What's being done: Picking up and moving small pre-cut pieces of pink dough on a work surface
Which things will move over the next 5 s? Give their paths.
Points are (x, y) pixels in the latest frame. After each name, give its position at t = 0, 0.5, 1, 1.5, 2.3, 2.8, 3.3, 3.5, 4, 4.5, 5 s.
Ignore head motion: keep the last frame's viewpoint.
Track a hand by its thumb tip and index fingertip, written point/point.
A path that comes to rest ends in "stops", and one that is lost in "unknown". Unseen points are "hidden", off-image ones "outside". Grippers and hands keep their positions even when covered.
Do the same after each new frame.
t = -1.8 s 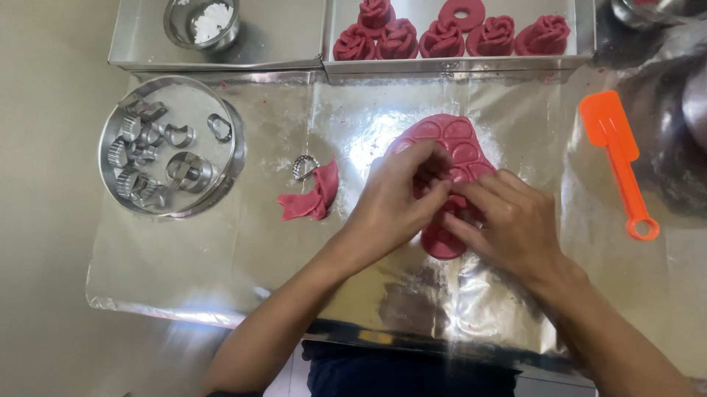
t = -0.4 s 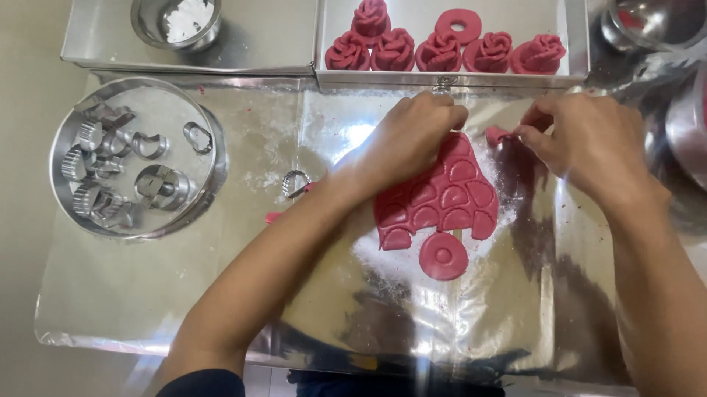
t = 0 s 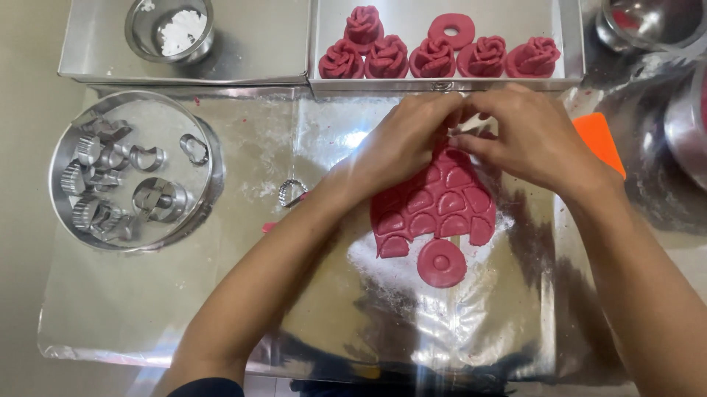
long pink dough trimming: (451, 132) (434, 147) (430, 147) (393, 153) (377, 174) (375, 223) (364, 238) (362, 233) (366, 235) (361, 232) (362, 248)
left hand: (443, 131)/(457, 124) (416, 137)/(436, 125) (392, 155)/(394, 154) (376, 164)/(387, 152) (368, 187)/(375, 176) (379, 240)/(369, 209) (393, 251)/(368, 234) (375, 232)/(366, 229) (364, 236)/(363, 239) (354, 233)/(362, 231) (363, 247)/(363, 248)
right hand: (460, 140)/(460, 116) (450, 149)/(449, 142) (444, 145)/(442, 140) (425, 148)/(421, 144) (423, 172)/(419, 161) (418, 206)/(410, 187) (396, 249)/(391, 229) (377, 258)/(375, 239) (389, 254)/(388, 238) (395, 257)/(399, 239) (397, 262)/(399, 242)

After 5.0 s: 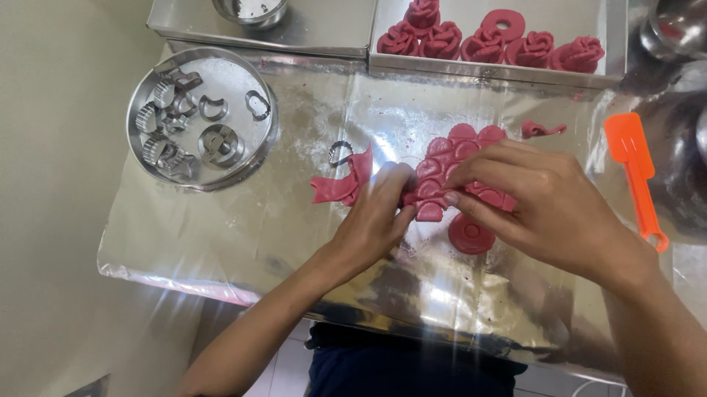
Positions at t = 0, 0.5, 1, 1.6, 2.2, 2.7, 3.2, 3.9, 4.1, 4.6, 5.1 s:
small twisted pink dough scrap: (538, 129) (538, 129) (538, 129) (538, 129) (538, 129) (531, 130) (419, 130) hidden hidden hidden hidden
thin pink dough strip: hidden hidden hidden hidden hidden (520, 172) (520, 172) (520, 172) (520, 172) (520, 172) (530, 184)
left hand: (407, 202)/(409, 200) (406, 202)/(411, 194) (413, 206)/(415, 197) (419, 192)/(414, 174) (365, 215)/(368, 170) (358, 193)/(357, 175) (333, 204)/(338, 170) (350, 210)/(359, 166) (356, 201)/(354, 170) (408, 184)/(387, 165) (528, 157)/(537, 170)
right hand: (450, 199)/(451, 186) (456, 200)/(460, 188) (458, 204)/(459, 189) (466, 176)/(460, 170) (396, 208)/(389, 204) (527, 140)/(531, 128) (424, 140)/(430, 124) (400, 203)/(389, 197) (494, 154)/(475, 127) (534, 202)/(527, 193) (527, 203)/(534, 184)

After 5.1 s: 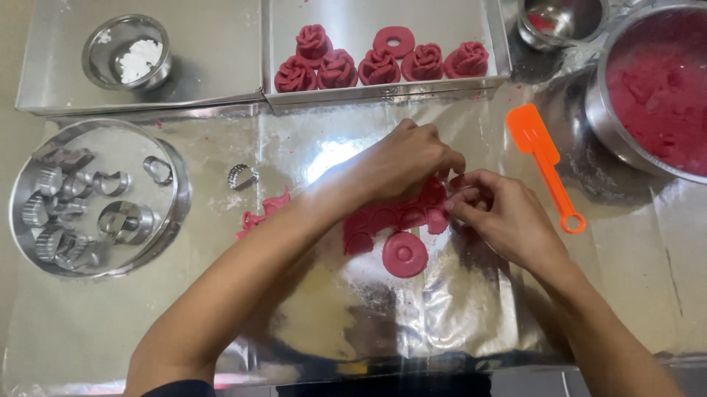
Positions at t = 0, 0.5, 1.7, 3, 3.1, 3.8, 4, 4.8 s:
thin pink dough strip: (446, 192) (446, 189) (441, 184) (443, 176) (443, 175) (443, 175) (437, 172) (430, 153)
left hand: (437, 167)/(449, 178) (432, 173)/(453, 185) (433, 173)/(452, 180) (433, 162)/(455, 162) (434, 162)/(455, 163) (424, 163)/(442, 162) (423, 166)/(439, 163) (410, 139)/(437, 149)
right hand: (448, 211)/(452, 190) (447, 210)/(452, 202) (444, 203)/(444, 189) (456, 199)/(448, 191) (452, 203)/(446, 193) (450, 197)/(453, 197) (446, 192)/(446, 195) (435, 168)/(439, 168)

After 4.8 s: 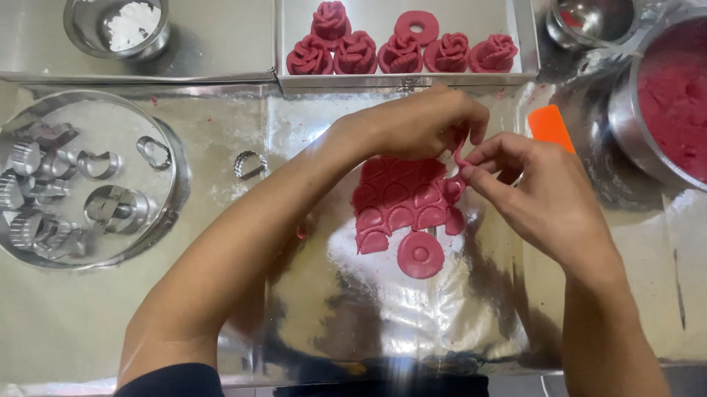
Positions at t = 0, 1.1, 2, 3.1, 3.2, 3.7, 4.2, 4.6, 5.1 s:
thin pink dough strip: (460, 154) (275, 218) hidden hidden hidden hidden hidden hidden hidden
left hand: (436, 138)/(465, 151) (249, 260)/(267, 236) (430, 137)/(434, 141) (448, 145)/(443, 154) (448, 147)/(446, 154) (445, 148)/(446, 148) (452, 160)/(448, 156) (447, 164)/(448, 160) (431, 161)/(435, 161)
right hand: (466, 171)/(468, 172) (322, 251)/(282, 226) (463, 161)/(458, 158) (467, 159)/(464, 153) (467, 158)/(463, 152) (467, 160)/(461, 153) (471, 164)/(462, 153) (471, 164)/(461, 153) (465, 160)/(460, 154)

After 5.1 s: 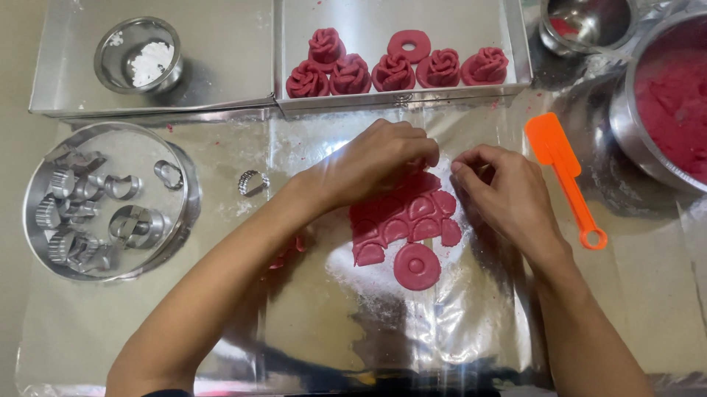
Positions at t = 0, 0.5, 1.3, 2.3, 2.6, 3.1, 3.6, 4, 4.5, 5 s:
left hand: (423, 173)/(427, 173) (405, 178)/(424, 171) (407, 175)/(438, 175) (429, 175)/(430, 175) (427, 172)/(428, 169) (415, 173)/(428, 167) (288, 239)/(287, 231) (313, 211)/(323, 198) (391, 162)/(398, 160) (403, 161)/(407, 156)
right hand: (458, 171)/(455, 166) (453, 169)/(449, 163) (445, 171)/(434, 155) (450, 167)/(441, 156) (450, 168)/(441, 157) (440, 174)/(429, 163) (435, 169)/(426, 159) (434, 167)/(423, 149) (427, 172)/(409, 148) (429, 164)/(416, 154)

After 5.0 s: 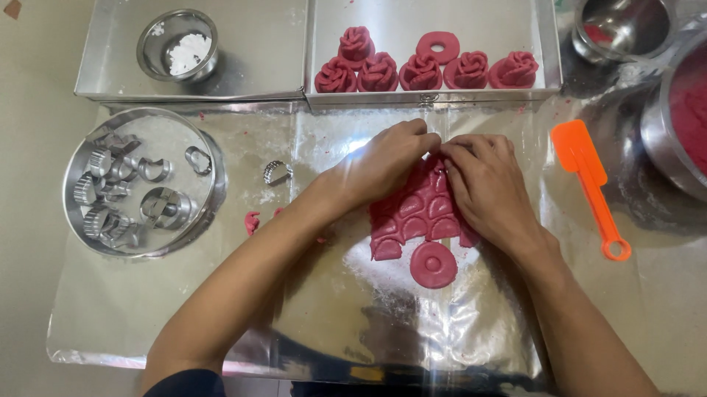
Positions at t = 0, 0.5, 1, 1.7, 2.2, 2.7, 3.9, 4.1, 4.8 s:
pink dough offcut: hidden hidden (424, 159) (419, 158) (419, 158) (421, 161) (409, 156) (409, 154) (417, 155)
left hand: (425, 160)/(430, 156) (425, 163)/(433, 157) (414, 164)/(432, 164) (412, 160)/(432, 162) (414, 155)/(430, 153) (414, 163)/(431, 151) (397, 155)/(422, 144) (400, 154)/(425, 142) (413, 154)/(424, 149)
right hand: (452, 164)/(439, 154) (449, 163)/(436, 150) (446, 163)/(439, 159) (449, 163)/(440, 158) (450, 163)/(441, 147) (450, 160)/(446, 156) (441, 146)/(427, 126) (421, 168)/(412, 137) (427, 166)/(420, 158)

